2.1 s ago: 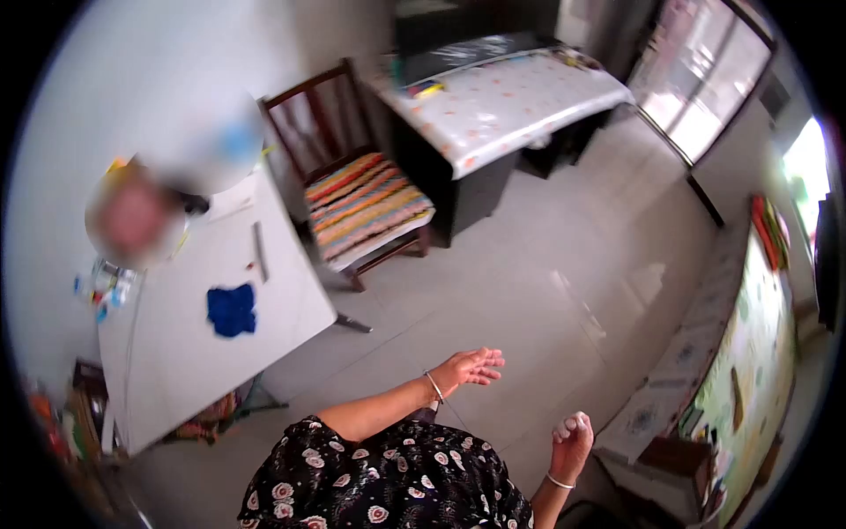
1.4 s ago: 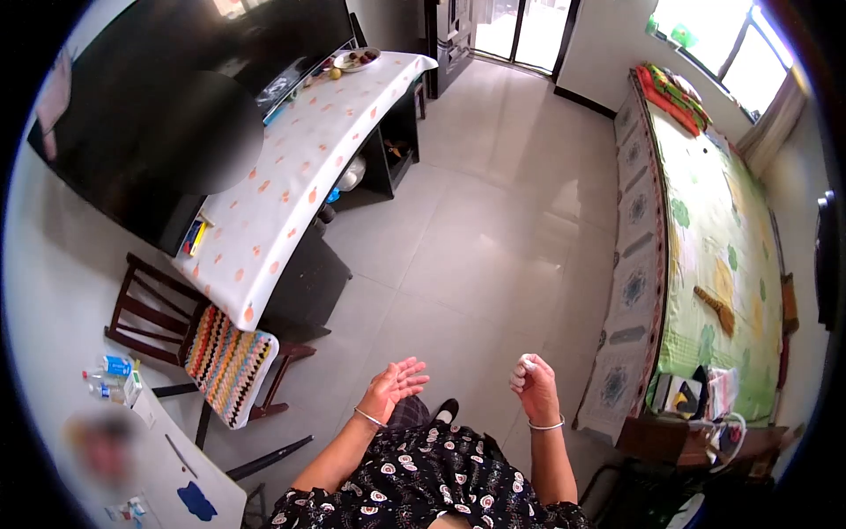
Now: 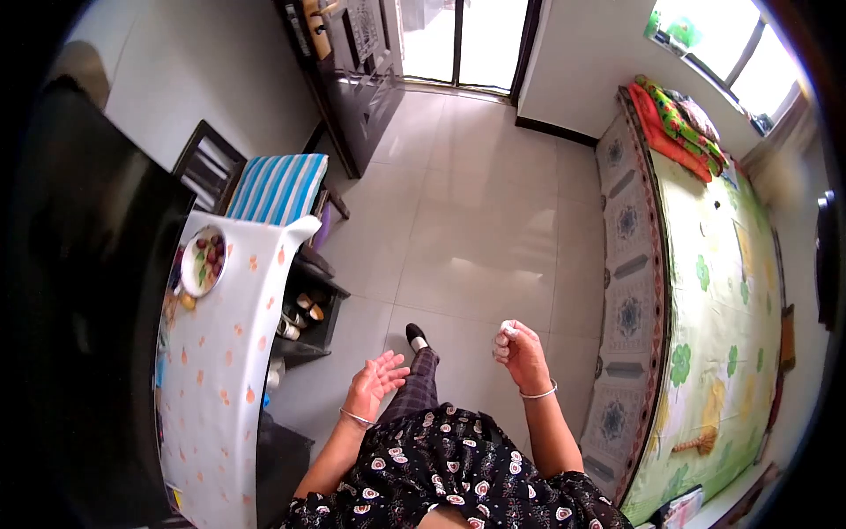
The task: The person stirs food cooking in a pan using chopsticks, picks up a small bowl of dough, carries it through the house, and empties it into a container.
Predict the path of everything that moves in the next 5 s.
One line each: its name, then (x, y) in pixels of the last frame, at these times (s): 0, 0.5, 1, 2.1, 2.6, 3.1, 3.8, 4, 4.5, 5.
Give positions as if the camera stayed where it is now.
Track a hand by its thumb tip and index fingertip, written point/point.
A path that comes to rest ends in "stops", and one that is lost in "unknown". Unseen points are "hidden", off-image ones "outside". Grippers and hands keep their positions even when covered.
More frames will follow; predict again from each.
striped mesh door curtain panel: (430, 40) (430, 40) (430, 40) (430, 40) (430, 40) outside outside outside hidden hidden
striped mesh door curtain panel: (492, 44) (492, 44) (492, 44) (492, 44) (492, 44) outside outside outside outside outside
left hand: (366, 360)/(392, 353) (409, 150)/(428, 162) (436, 86)/(448, 100) (457, 8)/(462, 18) outside/(456, 3) outside outside outside outside outside
right hand: (509, 328)/(506, 333) (520, 174)/(518, 178) (525, 84)/(524, 86) (508, 18)/(507, 19) outside outside outside outside outside outside

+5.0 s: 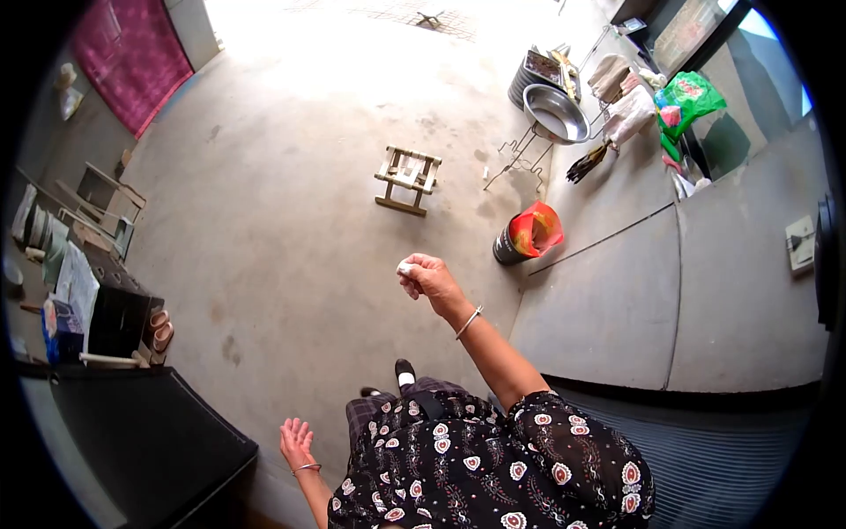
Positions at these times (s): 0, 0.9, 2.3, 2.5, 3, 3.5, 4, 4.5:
left hand: (279, 427)/(287, 419) (180, 261)/(195, 265) (139, 146)/(146, 156) (142, 136)/(148, 145) (135, 112)/(140, 120) (135, 89)/(138, 96) (131, 90)/(134, 95) (112, 80)/(113, 85)
right hand: (403, 265)/(401, 272) (267, 136)/(263, 142) (185, 62)/(183, 64) (177, 55)/(176, 57) (165, 51)/(164, 53) (165, 44)/(164, 46) (156, 43)/(155, 44) (150, 44)/(150, 45)

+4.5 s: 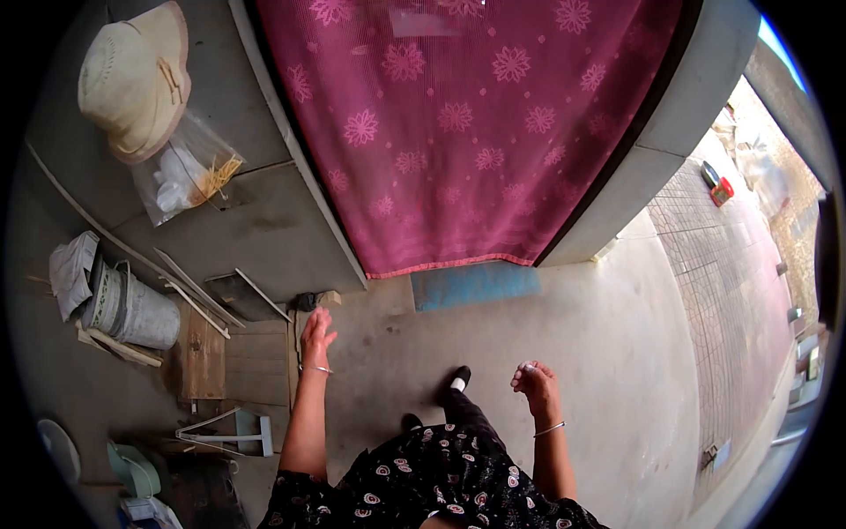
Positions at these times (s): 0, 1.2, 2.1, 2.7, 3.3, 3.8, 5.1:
pink floral door curtain: (456, 132) (585, 68) hidden hidden hidden hidden hidden
left hand: (319, 313)/(320, 305) (466, 87)/(468, 78) (356, 93)/(355, 100) (314, 74)/(314, 80) (290, 77)/(290, 85) (257, 70)/(257, 77) (220, 69)/(221, 73)
right hand: (530, 366)/(524, 369) (592, 111)/(590, 109) (443, 71)/(442, 72) (366, 57)/(364, 58) (328, 48)/(327, 49) (289, 50)/(289, 51) (243, 52)/(244, 53)

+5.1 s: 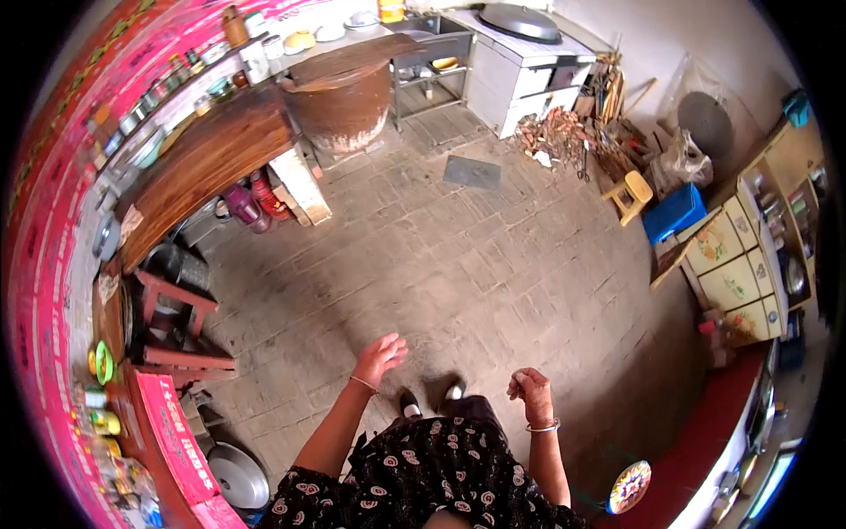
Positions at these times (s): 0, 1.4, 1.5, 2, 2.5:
left hand: (393, 345)/(396, 335) (428, 104)/(430, 111) (428, 95)/(429, 101) (430, 68)/(429, 78) (418, 34)/(418, 40)
right hand: (519, 375)/(514, 378) (514, 123)/(510, 126) (512, 114)/(508, 118) (492, 70)/(490, 73) (465, 39)/(463, 42)

